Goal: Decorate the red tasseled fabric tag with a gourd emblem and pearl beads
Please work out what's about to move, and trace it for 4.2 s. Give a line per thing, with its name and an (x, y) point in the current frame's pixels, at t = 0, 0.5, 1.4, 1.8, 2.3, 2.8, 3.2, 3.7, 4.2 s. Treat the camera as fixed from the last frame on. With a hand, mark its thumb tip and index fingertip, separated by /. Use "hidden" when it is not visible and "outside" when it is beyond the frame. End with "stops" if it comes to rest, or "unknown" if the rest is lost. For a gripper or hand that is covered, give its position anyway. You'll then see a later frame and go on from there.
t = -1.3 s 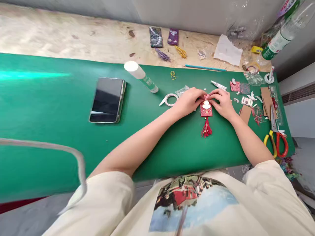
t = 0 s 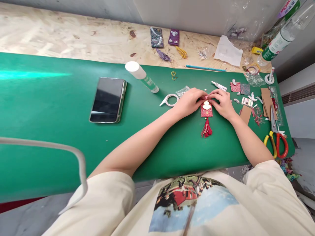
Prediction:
left hand: (203, 100)/(207, 98) (204, 100)/(208, 98) (199, 95)/(203, 92) (199, 95)/(203, 92) (198, 93)/(204, 92) (191, 95)/(195, 95) (198, 108)/(199, 109) (204, 112)/(204, 111) (205, 113)/(203, 113)
right hand: (208, 99)/(206, 99) (208, 99)/(206, 100) (211, 95)/(209, 96) (210, 95)/(209, 97) (211, 93)/(210, 96) (222, 93)/(220, 94) (218, 108)/(217, 109) (212, 112)/(210, 113) (212, 111)/(210, 112)

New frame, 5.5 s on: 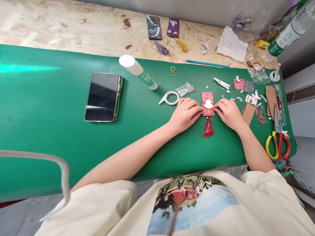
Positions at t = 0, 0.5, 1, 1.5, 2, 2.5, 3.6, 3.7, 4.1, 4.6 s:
left hand: (204, 111)/(203, 111) (201, 109)/(202, 108) (201, 108)/(202, 107) (201, 109)/(202, 107) (203, 110)/(202, 110) (200, 107)/(201, 105) (198, 103)/(199, 104) (198, 104)/(199, 105) (199, 103)/(199, 104) (197, 102)/(198, 102)
right hand: (214, 109)/(213, 109) (218, 107)/(215, 107) (215, 109)/(212, 109) (213, 109)/(211, 108) (219, 106)/(216, 107) (218, 107)/(217, 109) (221, 103)/(218, 106) (221, 102)/(219, 104) (211, 90)/(208, 92) (204, 92)/(202, 94)

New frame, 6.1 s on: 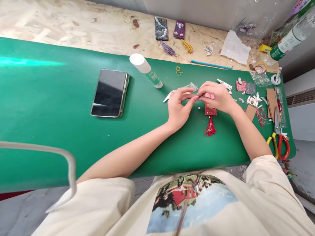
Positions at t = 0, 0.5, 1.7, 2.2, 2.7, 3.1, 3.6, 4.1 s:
left hand: (197, 96)/(194, 91) (194, 95)/(191, 87) (195, 98)/(197, 94) (196, 99)/(197, 94) (196, 99)/(198, 94) (196, 99)/(198, 95) stops
right hand: (197, 97)/(197, 99) (219, 96)/(216, 96) (208, 91)/(206, 92) (207, 95)/(205, 96) (211, 93)/(210, 93) (212, 93)/(212, 94) (214, 91)/(213, 92) (214, 93)/(214, 93)

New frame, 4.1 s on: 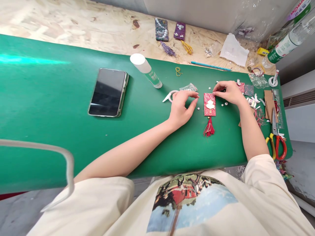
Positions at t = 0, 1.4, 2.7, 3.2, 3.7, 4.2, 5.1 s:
left hand: (195, 99)/(198, 97) (196, 99)/(198, 98) (196, 100)/(198, 98) (196, 99)/(198, 98) (195, 99)/(198, 98) (196, 100)/(198, 99) (192, 111)/(200, 95)
right hand: (213, 93)/(213, 94) (208, 97)/(204, 100) (207, 100)/(203, 97) (207, 99)/(203, 97) (209, 98)/(204, 98) (209, 96)/(204, 97) (218, 107)/(214, 91)

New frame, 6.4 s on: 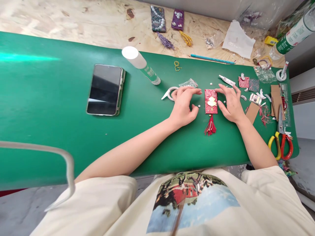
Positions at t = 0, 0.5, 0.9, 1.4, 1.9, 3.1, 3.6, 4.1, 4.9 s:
left hand: (193, 108)/(201, 93) (193, 107)/(201, 93) (197, 107)/(201, 92) (198, 110)/(204, 94) (199, 111)/(206, 95) (199, 98)/(209, 91) (198, 99)/(209, 91) (198, 102)/(209, 94) (198, 102)/(210, 95)
right hand: (218, 101)/(216, 84) (219, 101)/(216, 85) (224, 101)/(220, 88) (220, 108)/(217, 89) (218, 108)/(216, 90) (220, 95)/(213, 87) stops

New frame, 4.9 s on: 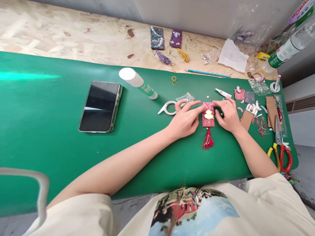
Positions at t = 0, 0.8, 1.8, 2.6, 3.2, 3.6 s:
left hand: (195, 115)/(207, 108) (195, 114)/(204, 106) (190, 113)/(200, 103) stops
right hand: (217, 110)/(211, 103) (216, 109)/(211, 103) (221, 105)/(217, 102) (216, 107)/(212, 102) stops

